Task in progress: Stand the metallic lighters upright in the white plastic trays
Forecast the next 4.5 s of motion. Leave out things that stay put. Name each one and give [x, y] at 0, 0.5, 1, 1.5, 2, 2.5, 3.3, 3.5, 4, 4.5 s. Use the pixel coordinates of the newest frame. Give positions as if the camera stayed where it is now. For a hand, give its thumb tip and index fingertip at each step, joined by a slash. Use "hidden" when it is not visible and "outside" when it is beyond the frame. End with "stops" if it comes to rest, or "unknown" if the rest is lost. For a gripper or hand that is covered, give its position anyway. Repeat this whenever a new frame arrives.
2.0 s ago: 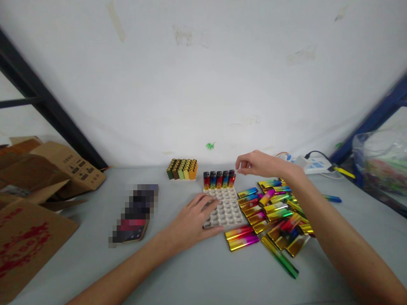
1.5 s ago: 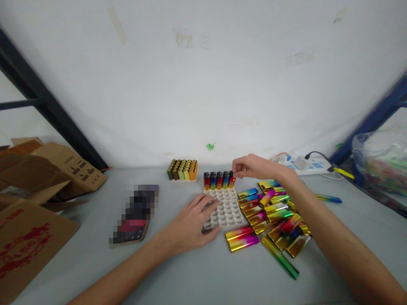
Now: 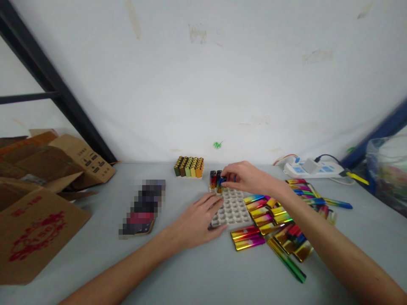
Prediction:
blue and gold metallic lighter: [254, 199] [254, 199] [254, 199] [254, 199] [254, 199] [252, 197] [230, 192] [225, 187] [221, 183] [219, 182]
right hand: [223, 184]/[223, 181] [218, 182]/[215, 178] [211, 186]/[217, 182] [209, 184]/[217, 182] [253, 182]/[251, 184] [260, 198]/[254, 193] [232, 192]/[225, 191] [226, 189]/[222, 186] [225, 183]/[218, 181] [227, 181]/[218, 178]

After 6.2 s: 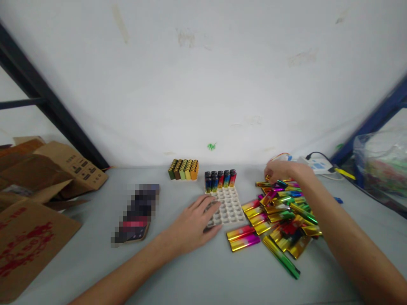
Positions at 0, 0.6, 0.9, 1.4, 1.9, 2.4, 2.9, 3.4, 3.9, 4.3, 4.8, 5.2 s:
blue and gold metallic lighter: [270, 180] [253, 170] [250, 180] [237, 187] [222, 182] stops
red and gold metallic lighter: [251, 205] [251, 205] [251, 205] [251, 205] [251, 205] [251, 205] [251, 205] [242, 189] [238, 186] [234, 184] [229, 184] [227, 185]
right hand: [270, 181]/[267, 179] [249, 170]/[238, 162] [247, 182]/[243, 176] [232, 190]/[234, 187] [222, 180]/[222, 180] [225, 178]/[222, 175] [257, 206]/[249, 199] [248, 198]/[244, 193] [235, 190]/[234, 188] [233, 186]/[231, 184] [230, 182]/[228, 181] [229, 182]/[226, 182]

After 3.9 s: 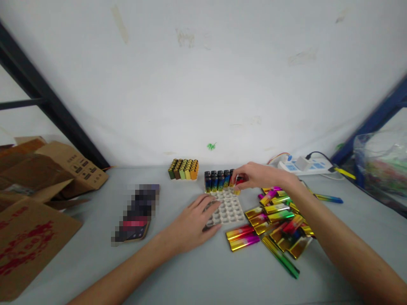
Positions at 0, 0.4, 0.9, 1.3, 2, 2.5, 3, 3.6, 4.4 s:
red and gold metallic lighter: [238, 186] [234, 184] [229, 183] stops
right hand: [235, 190]/[234, 188] [233, 185]/[231, 184] [230, 182]/[229, 181] [229, 182]/[226, 182] [229, 180]/[226, 178] [230, 177]/[228, 177] [231, 177]/[229, 177] [231, 176]/[228, 176] [251, 243]/[244, 231]

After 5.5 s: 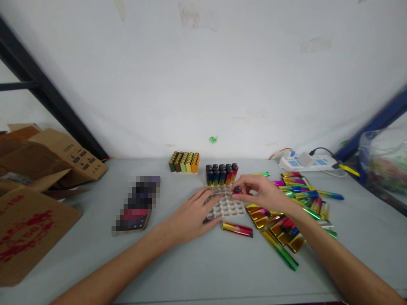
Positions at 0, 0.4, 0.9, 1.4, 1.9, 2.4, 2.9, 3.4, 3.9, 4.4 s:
magenta and gold metallic lighter: [237, 191] [241, 184] [237, 178] stops
red and gold metallic lighter: [237, 229] [237, 229] [237, 229] [237, 229] [236, 232] [237, 215] [224, 193] [211, 185] stops
left hand: [221, 219]/[226, 198] [221, 219]/[224, 198] [221, 219]/[224, 198] [220, 219]/[224, 198] [221, 220]/[222, 198] [219, 220]/[223, 199] [221, 221]/[225, 200] [223, 221]/[222, 205] stops
right hand: [234, 198]/[231, 193] [239, 185]/[238, 181] [240, 181]/[236, 175] [244, 177]/[241, 170] [244, 240]/[246, 232] [241, 207]/[241, 206] [229, 192]/[230, 185] [217, 184]/[214, 180] [208, 181]/[215, 181] [204, 180]/[214, 180]

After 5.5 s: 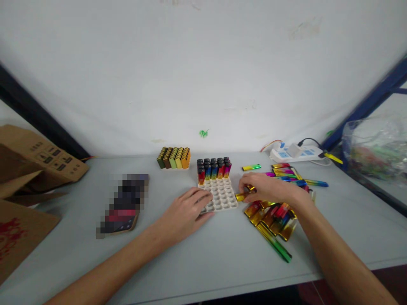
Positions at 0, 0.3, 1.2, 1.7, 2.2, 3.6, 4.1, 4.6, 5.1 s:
gold metallic lighter: [245, 194] [231, 176] [216, 182] [207, 176] stops
green and gold metallic lighter: [251, 167] [251, 167] [251, 167] [251, 167] [251, 167] [250, 169] [240, 168] [219, 177] [216, 176]
right hand: [246, 199]/[243, 194] [231, 180]/[229, 176] [215, 181]/[214, 174] [214, 178]/[210, 170] [214, 179]/[206, 165] [250, 170]/[253, 168] [236, 172]/[237, 169] [222, 177]/[219, 174] [217, 177]/[217, 169]

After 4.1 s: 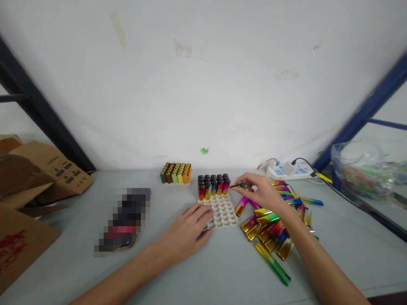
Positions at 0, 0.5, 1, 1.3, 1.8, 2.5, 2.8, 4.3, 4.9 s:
green and gold metallic lighter: [238, 186] [218, 194] [216, 192] stops
magenta and gold metallic lighter: [242, 206] [242, 206] [242, 206] [242, 206] [242, 206] [243, 199] [226, 197] [222, 191] [221, 191]
right hand: [235, 189]/[236, 186] [221, 194]/[219, 190] [217, 194]/[217, 186] [224, 189]/[220, 181] [247, 195]/[242, 192] [243, 201]/[243, 195] [226, 200]/[227, 192] [226, 191]/[224, 185] [261, 185]/[256, 182]

